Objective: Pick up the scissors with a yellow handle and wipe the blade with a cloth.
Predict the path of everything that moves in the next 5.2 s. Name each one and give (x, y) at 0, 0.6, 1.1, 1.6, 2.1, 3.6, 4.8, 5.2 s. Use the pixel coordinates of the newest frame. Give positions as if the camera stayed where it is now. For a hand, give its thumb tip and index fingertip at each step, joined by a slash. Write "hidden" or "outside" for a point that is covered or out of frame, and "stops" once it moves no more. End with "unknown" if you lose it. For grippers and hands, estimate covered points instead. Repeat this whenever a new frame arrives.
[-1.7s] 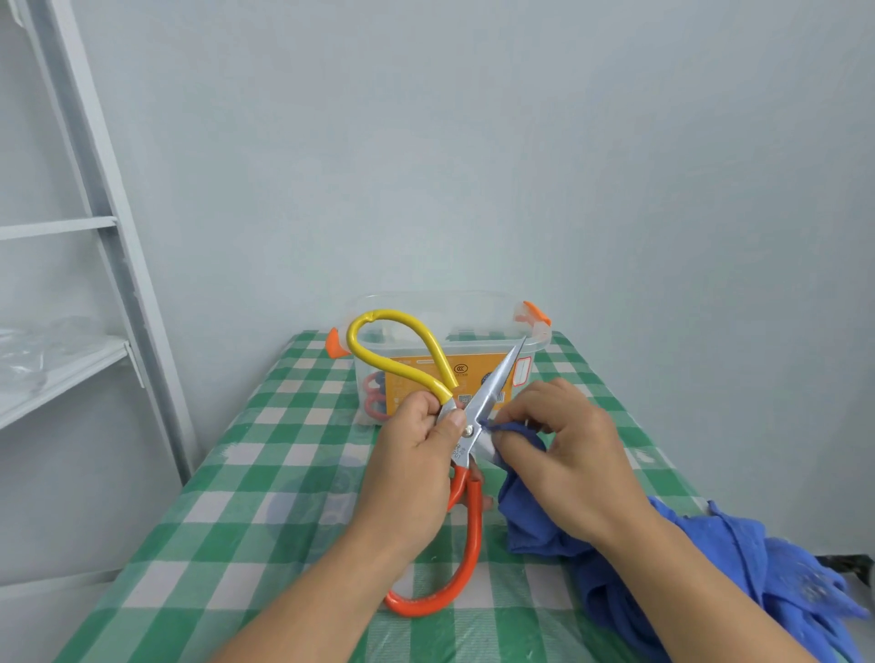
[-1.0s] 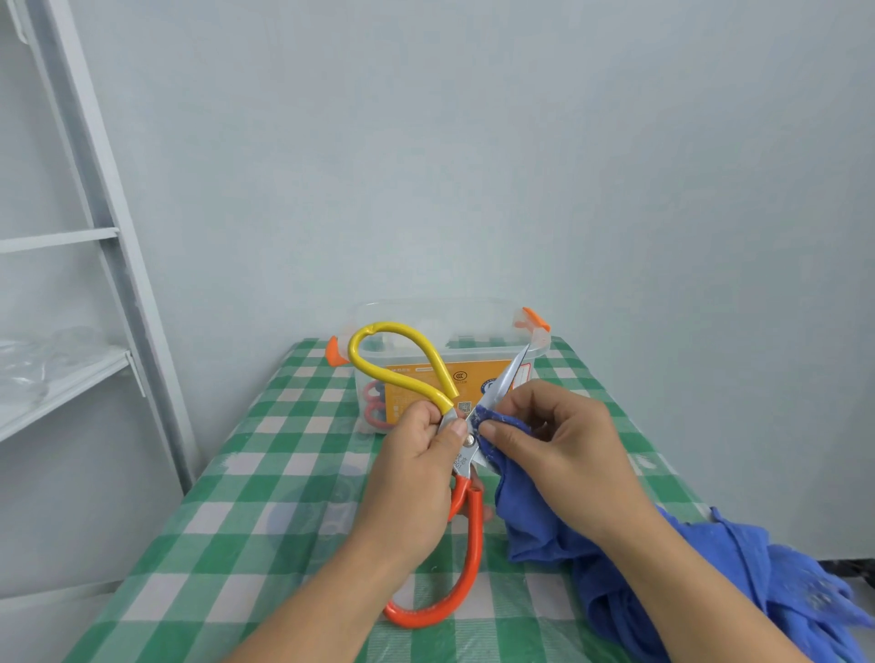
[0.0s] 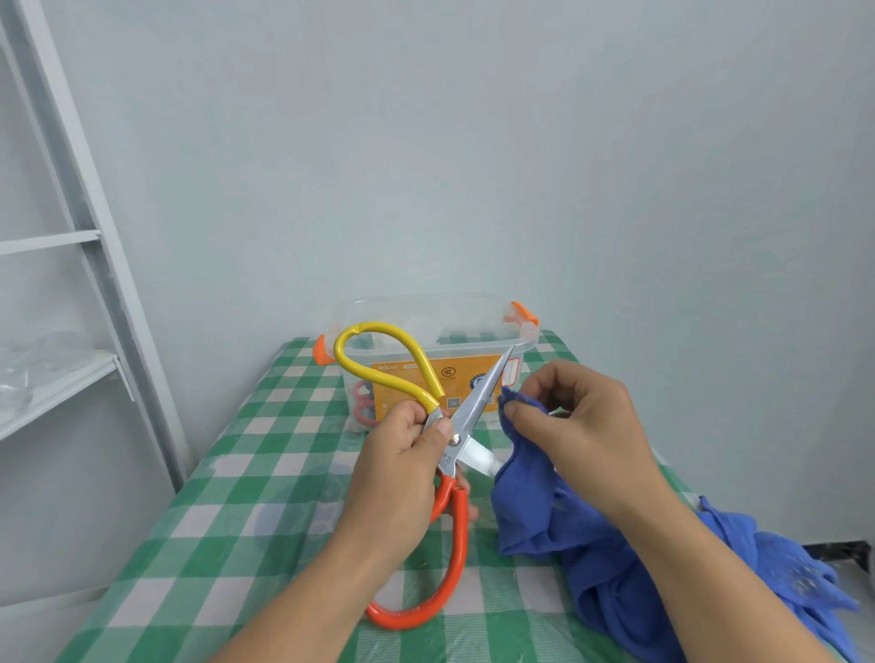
scissors with yellow and orange handles: (454, 440) (449, 448) (446, 448) (446, 437) (452, 439) (467, 440) stops
blue cloth: (604, 563) (585, 574) (578, 579) (587, 568) (584, 568) (579, 565) (585, 571) (592, 568)
left hand: (443, 418)/(448, 434) (448, 410)/(448, 430) (446, 413)/(446, 429) (436, 416)/(443, 432) (444, 416)/(449, 431) (452, 420)/(462, 434) (460, 426)/(468, 437) (451, 427)/(461, 437)
right hand: (508, 407)/(520, 418) (460, 439)/(458, 439) (461, 437)/(453, 432) (512, 393)/(507, 404) (466, 421)/(475, 436) (480, 381)/(503, 424) (499, 362)/(525, 417) (516, 366)/(534, 416)

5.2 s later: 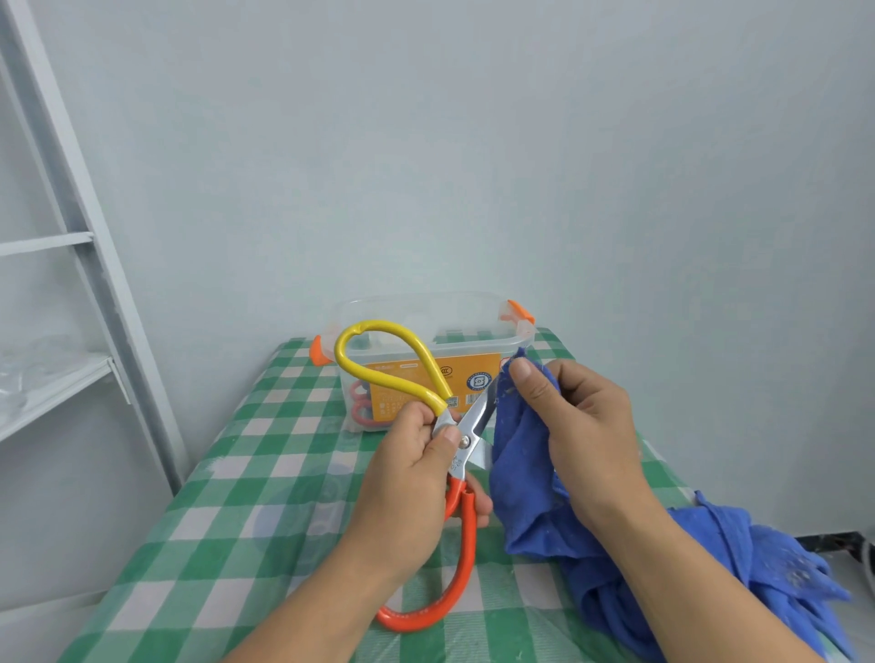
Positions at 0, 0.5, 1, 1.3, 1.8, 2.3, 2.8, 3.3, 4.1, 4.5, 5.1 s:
scissors with yellow and orange handles: (465, 443) (464, 442) (452, 445) (447, 449) (450, 455) (457, 460) (452, 457) (440, 449) (413, 429) (417, 436) (453, 460)
left hand: (448, 426)/(458, 436) (458, 425)/(463, 431) (450, 422)/(451, 434) (444, 429)/(442, 432) (454, 415)/(451, 440) (459, 420)/(463, 445) (455, 418)/(455, 439) (440, 408)/(437, 429) (420, 385)/(420, 410) (423, 394)/(422, 421) (457, 419)/(445, 451)
right hand: (512, 364)/(530, 414) (471, 404)/(496, 438) (488, 392)/(507, 416) (481, 400)/(496, 429) (469, 411)/(494, 430) (492, 389)/(514, 411) (514, 383)/(516, 397) (498, 390)/(497, 411) (476, 410)/(486, 430) (480, 397)/(490, 421) (494, 382)/(515, 410)

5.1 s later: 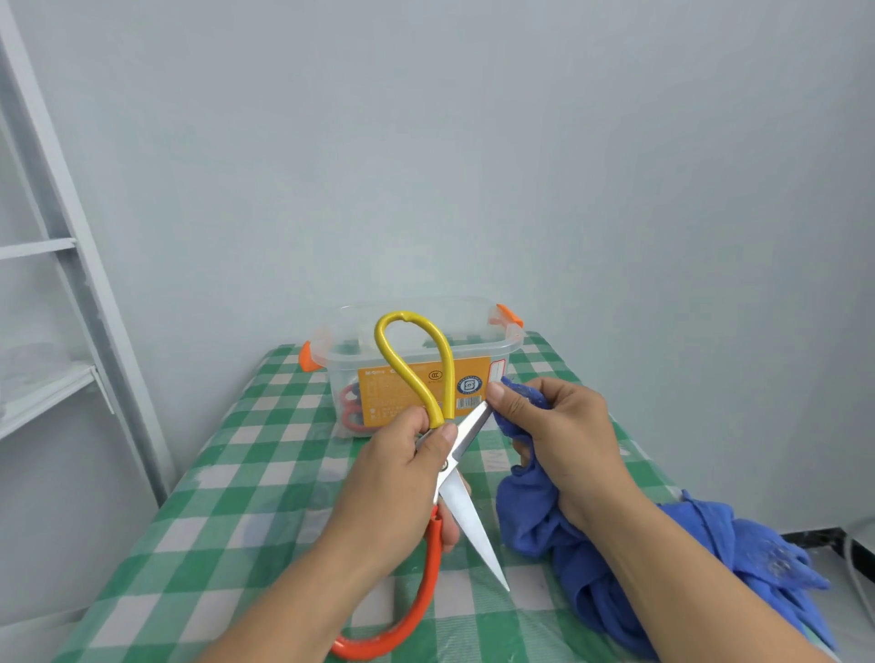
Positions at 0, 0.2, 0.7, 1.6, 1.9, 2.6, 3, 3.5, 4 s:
scissors with yellow and orange handles: (447, 465) (450, 467) (448, 467) (464, 472) (461, 474) (457, 476) (464, 482) (452, 474) (464, 486)
left hand: (451, 423)/(439, 455) (454, 429)/(441, 461) (455, 432)/(450, 460) (467, 432)/(467, 467) (468, 439)/(462, 475) (464, 436)/(457, 462) (471, 442)/(467, 469) (459, 435)/(456, 460) (471, 445)/(468, 469)
right hand: (487, 386)/(508, 414) (499, 377)/(511, 404) (515, 374)/(518, 398) (517, 364)/(504, 379) (544, 356)/(531, 378) (503, 381)/(512, 381) (549, 360)/(549, 374) (510, 379)/(521, 384) (552, 365)/(557, 377)

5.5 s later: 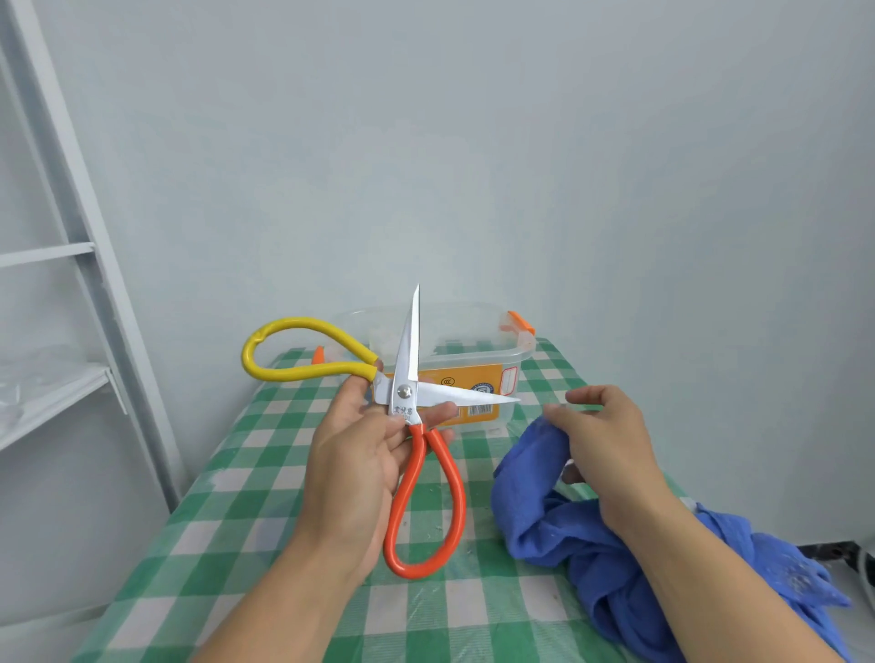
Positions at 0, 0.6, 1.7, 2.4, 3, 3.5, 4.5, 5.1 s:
scissors with yellow and orange handles: (405, 392) (405, 392) (442, 423) (426, 409) (419, 417) (474, 460) (458, 474) (469, 470)
blue cloth: (602, 554) (619, 570) (568, 580) (580, 570) (560, 585) (597, 560) (563, 591) (586, 570)
left hand: (402, 420)/(407, 371) (419, 452)/(412, 373) (456, 450)/(455, 415) (435, 435)/(447, 405) (443, 456)/(463, 423) (468, 481)/(493, 446) (468, 477)/(473, 456) (461, 502)/(485, 470)
right hand: (550, 403)/(561, 399) (519, 490)/(515, 482) (471, 418)/(460, 408) (510, 400)/(490, 394) (462, 427)/(438, 411) (551, 377)/(532, 366) (489, 439)/(452, 438) (536, 398)/(510, 397)

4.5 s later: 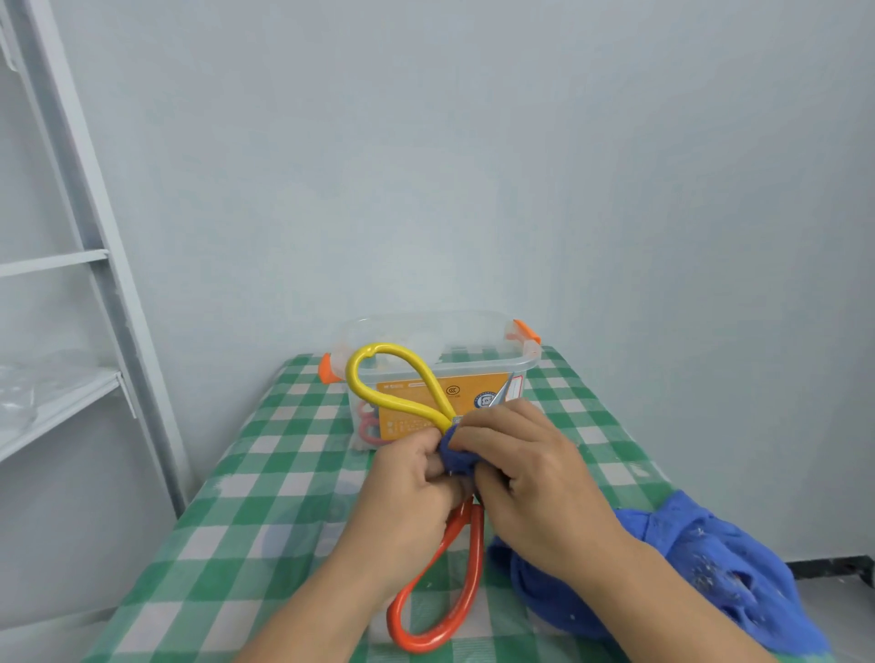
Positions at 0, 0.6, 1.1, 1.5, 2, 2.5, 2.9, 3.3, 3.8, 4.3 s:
scissors with yellow and orange handles: (462, 481) (473, 478) (442, 466) (467, 477) (412, 401) (397, 381) (382, 396) (364, 389) (400, 418) (423, 440)
blue cloth: (567, 601) (591, 580) (582, 592) (599, 577) (604, 564) (599, 564) stops
left hand: (472, 485)/(477, 463) (465, 510)/(489, 477) (452, 497)/(479, 460) (458, 511)/(482, 481) (417, 424)/(424, 391) (403, 396)/(414, 376) (432, 441)/(418, 404) (441, 403)/(438, 358) (456, 417)/(470, 408) (500, 490)/(484, 427)
right hand: (493, 447)/(457, 446) (541, 406)/(514, 405) (478, 444)/(453, 444) (553, 406)/(532, 393) (576, 425)/(556, 393) (546, 435)/(536, 421) (535, 443)/(541, 444) (547, 447)/(517, 435) (538, 453)/(563, 444) (526, 430)/(541, 420)

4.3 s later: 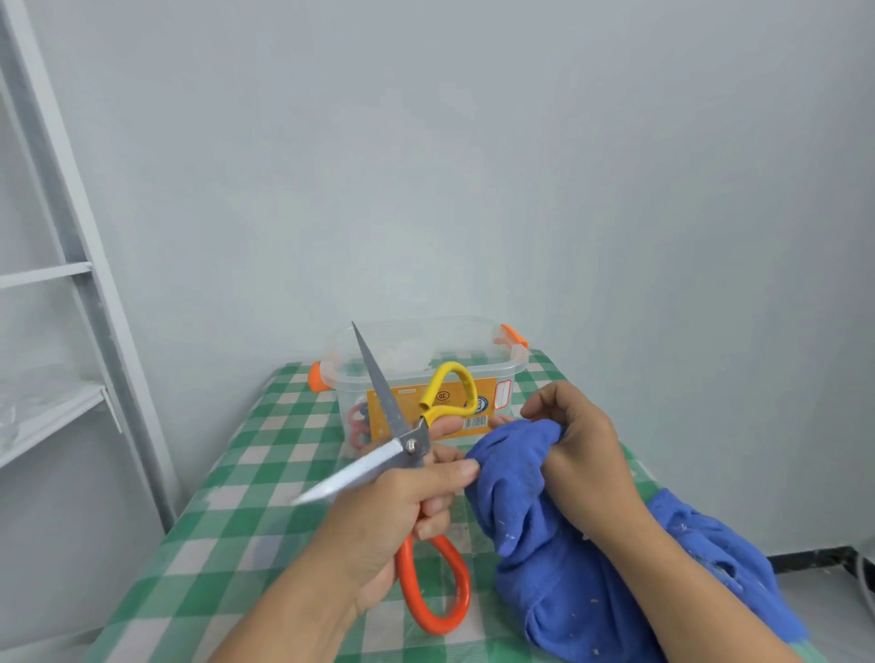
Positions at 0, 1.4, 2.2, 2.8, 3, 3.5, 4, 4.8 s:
blue cloth: (581, 567) (578, 564) (565, 569) (565, 575) (568, 576) (572, 578) (572, 582) (562, 589)
left hand: (487, 493)/(471, 431) (445, 505)/(464, 462) (470, 454)/(462, 442) (457, 459)/(441, 456) (453, 457)/(428, 461) (454, 466)/(426, 465) (437, 496)/(420, 495) (452, 436)/(469, 450)
right hand: (513, 433)/(527, 423) (518, 409)/(506, 391) (471, 451)/(482, 433) (468, 449)/(472, 453) (509, 404)/(510, 422) (521, 407)/(516, 431) (461, 477)/(465, 455) (459, 434)/(473, 443)

